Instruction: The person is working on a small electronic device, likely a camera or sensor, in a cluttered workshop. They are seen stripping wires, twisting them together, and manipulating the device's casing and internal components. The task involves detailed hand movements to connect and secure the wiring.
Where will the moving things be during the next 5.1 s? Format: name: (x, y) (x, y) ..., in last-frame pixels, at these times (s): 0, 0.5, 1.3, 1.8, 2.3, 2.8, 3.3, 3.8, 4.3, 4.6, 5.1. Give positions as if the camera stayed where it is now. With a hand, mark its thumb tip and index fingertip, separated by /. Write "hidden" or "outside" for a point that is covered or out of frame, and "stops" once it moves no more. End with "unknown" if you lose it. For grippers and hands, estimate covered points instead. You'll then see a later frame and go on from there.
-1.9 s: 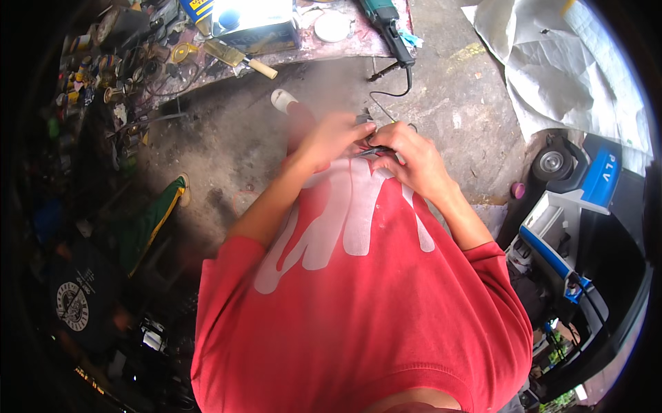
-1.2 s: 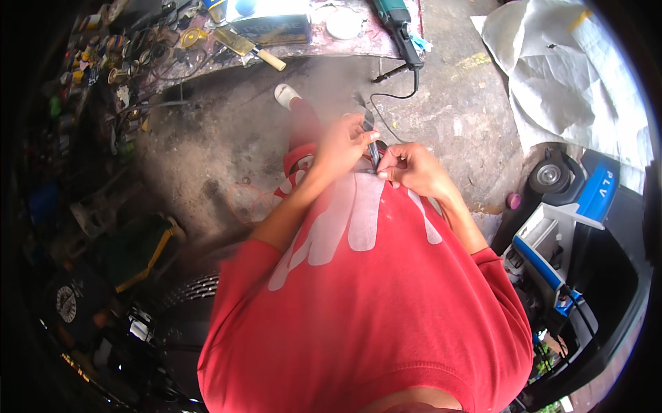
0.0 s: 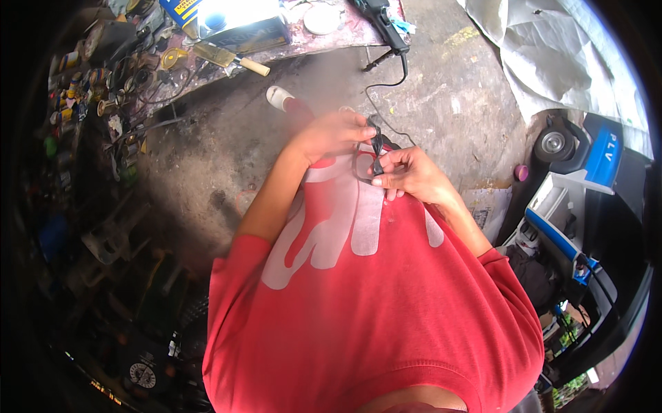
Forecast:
black power cord: (372, 181) (369, 185) (389, 121) (391, 124) (387, 105) (398, 107) (382, 153) (384, 140) (341, 104) (360, 111) (402, 139)
strip of black electrical tape: (376, 145) (358, 154) (376, 141) (373, 135) (366, 115) (378, 119) (380, 144) (381, 126) (337, 88) (337, 111) (380, 128)
left hand: (373, 129)/(373, 130) (333, 126)/(332, 120) (331, 171)/(347, 165) (340, 157)/(347, 152) (352, 115)/(357, 107) (274, 104)/(272, 87) (395, 118)/(407, 109) (380, 114)/(384, 71) (316, 91)/(355, 66) (288, 90)/(325, 88) outside
right hand: (375, 180)/(374, 175) (374, 183)/(376, 178) (387, 108)/(380, 127) (389, 133)/(388, 121) (400, 110)/(397, 100) (413, 108)/(411, 99) (399, 148)/(393, 140) (390, 148)/(405, 135) (339, 110)/(335, 101) (358, 120)/(353, 107) (393, 156)/(387, 135)

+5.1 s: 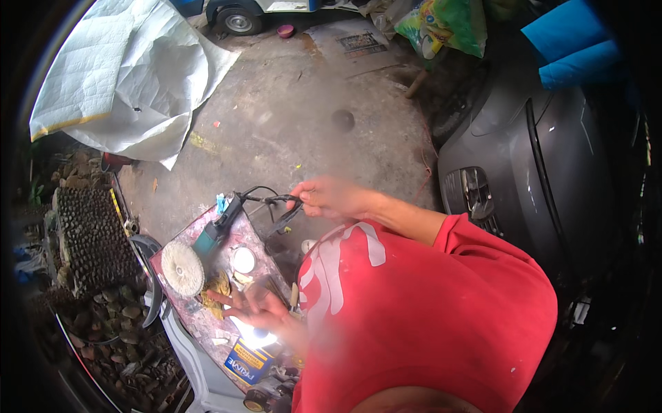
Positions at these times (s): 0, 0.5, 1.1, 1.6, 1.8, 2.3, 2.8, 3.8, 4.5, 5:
black power cord: (287, 197) (294, 195) (299, 201) (300, 204) (321, 195) (332, 214) (337, 179) (327, 194) (308, 204) (309, 200)
strip of black electrical tape: (287, 216) hidden hidden hidden hidden hidden hidden hidden (303, 211) (317, 221)
left hand: (224, 320)/(211, 289) (290, 220)/(294, 219) (299, 238)/(294, 221) (291, 225)/(265, 197) (291, 224)/(264, 203) (275, 247)/(256, 235) (297, 203)/(300, 200) (286, 231)/(281, 207) (291, 202)/(270, 177) (321, 258)/(316, 236)
right hand: (300, 198)/(290, 207) (312, 225)/(303, 226) (305, 248)/(302, 241) (308, 242)/(306, 237) (307, 219)/(302, 226) (345, 181)/(345, 190) (312, 228)/(311, 220) (304, 245)/(298, 242) (338, 228)/(330, 218) (323, 201)/(311, 205)

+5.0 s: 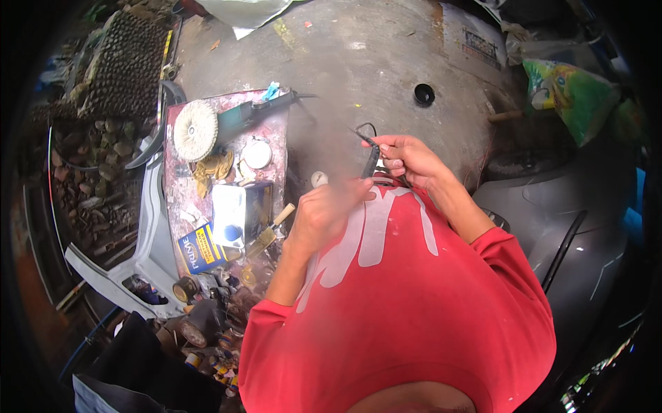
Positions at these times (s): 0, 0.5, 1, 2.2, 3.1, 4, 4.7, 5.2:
black power cord: (368, 140) (386, 87) (362, 157) (372, 185) (363, 153) (377, 154) (372, 146) (375, 168)
strip of black electrical tape: (370, 164) (368, 114) (353, 155) (356, 148) (352, 175) (370, 158) (365, 152) (351, 149)
left hand: (347, 199)/(361, 177) (299, 206)/(300, 191) (366, 134)/(369, 136) (352, 139)/(319, 104) (325, 205)/(329, 186) (363, 168)/(366, 152) (356, 154)/(353, 158) (359, 154)/(361, 143)
right hand: (380, 150)/(366, 146) (400, 94)/(380, 88) (384, 148)/(369, 146) (389, 182)/(376, 181) (383, 153)/(363, 146) (392, 159)/(374, 138) (383, 149)/(376, 141) (382, 158)/(375, 147)

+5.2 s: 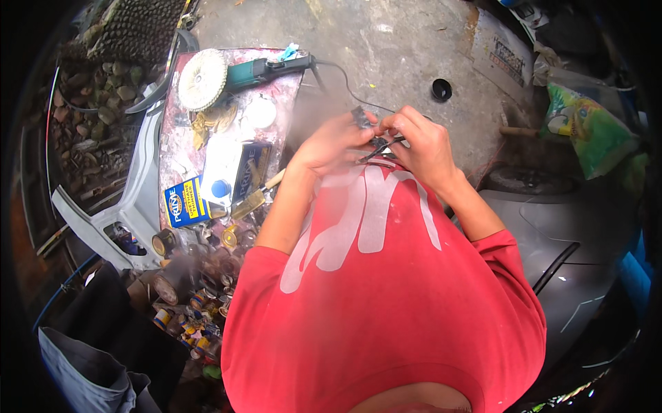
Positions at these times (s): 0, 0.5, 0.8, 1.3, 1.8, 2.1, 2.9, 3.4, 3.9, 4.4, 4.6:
black power cord: (385, 147) (391, 150) (380, 152) (385, 158) (375, 112) (365, 146) (373, 105) (378, 120) (378, 107) (359, 170) (371, 171)
strip of black electrical tape: (363, 122) (368, 129) (371, 136) (350, 155) (357, 143) (315, 158) (317, 148) (363, 130) (388, 129) (359, 158) (372, 160)
left hand: (372, 128)/(374, 119) (377, 133)/(384, 117) (360, 124)/(351, 95) (344, 154)/(349, 140) (335, 171)/(341, 160) (317, 157)/(321, 141) (299, 167)/(292, 151) (345, 144)/(343, 120) (370, 151)/(369, 142) (355, 143)/(358, 148) (361, 151)/(364, 153)
right hand: (394, 138)/(391, 125) (400, 141)/(396, 131) (398, 155)/(393, 139) (393, 158)/(383, 156) (392, 127)/(372, 109) (384, 144)/(358, 142) (390, 105)/(352, 110) (392, 135)/(364, 121) (400, 127)/(369, 114) (374, 168)/(361, 152) (379, 174)/(376, 154)

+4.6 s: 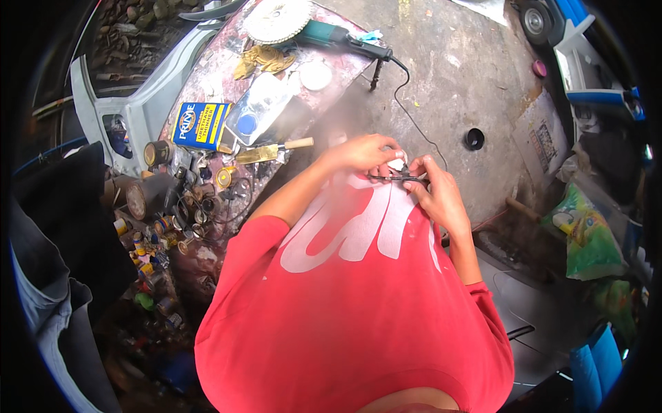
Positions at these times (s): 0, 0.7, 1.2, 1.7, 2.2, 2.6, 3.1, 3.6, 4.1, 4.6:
black power cord: (401, 179) (387, 165) (373, 156) (418, 146) (431, 135) (390, 174) (395, 193) (406, 164) (398, 166) (394, 179)
strip of black electrical tape: (402, 169) (387, 142) (360, 133) (400, 178) (402, 188) (383, 192) (383, 196) (404, 171) (392, 171) (387, 181)
left hand: (398, 156)/(397, 159) (386, 145)/(384, 103) (362, 133)/(337, 97) (410, 177)/(390, 154) (416, 199)/(419, 195) (385, 215)/(383, 207) (361, 210)/(347, 194) (403, 184)/(378, 153) (407, 170)/(394, 165) (390, 168)/(387, 159)
right hand: (407, 185)/(414, 166) (398, 170)/(395, 162) (387, 152)/(378, 153) (431, 149)/(417, 134) (438, 135)/(427, 122) (398, 169)/(388, 155) (409, 192)/(379, 163) (421, 171)/(398, 137) (415, 167)/(390, 140) (415, 183)/(387, 160)

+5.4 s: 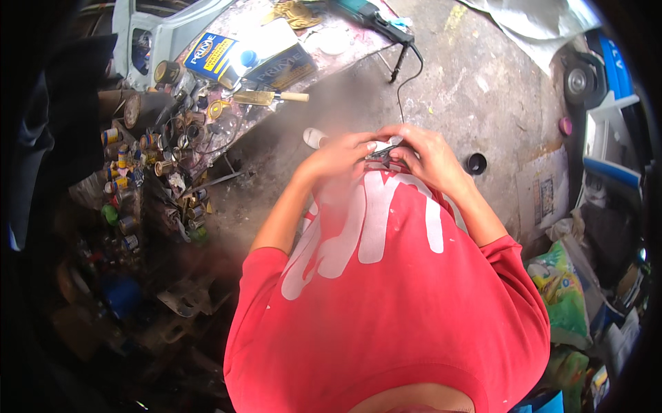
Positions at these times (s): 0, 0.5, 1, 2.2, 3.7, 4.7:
black power cord: (385, 152) (378, 170) (380, 179) (389, 126) (376, 112) (383, 101)
strip of black electrical tape: (381, 157) (375, 149) (365, 154) (382, 141) (377, 142) (385, 127)
left hand: (373, 150)/(383, 144) (374, 155)/(372, 119) (357, 152)/(338, 111) (384, 134)/(382, 128) (363, 157)/(357, 152) (378, 140)/(373, 137)
right hand: (398, 150)/(388, 134) (392, 174)/(396, 169) (388, 177)/(383, 181) (406, 139)/(396, 122) (384, 123)/(380, 112) (393, 106)/(390, 98)

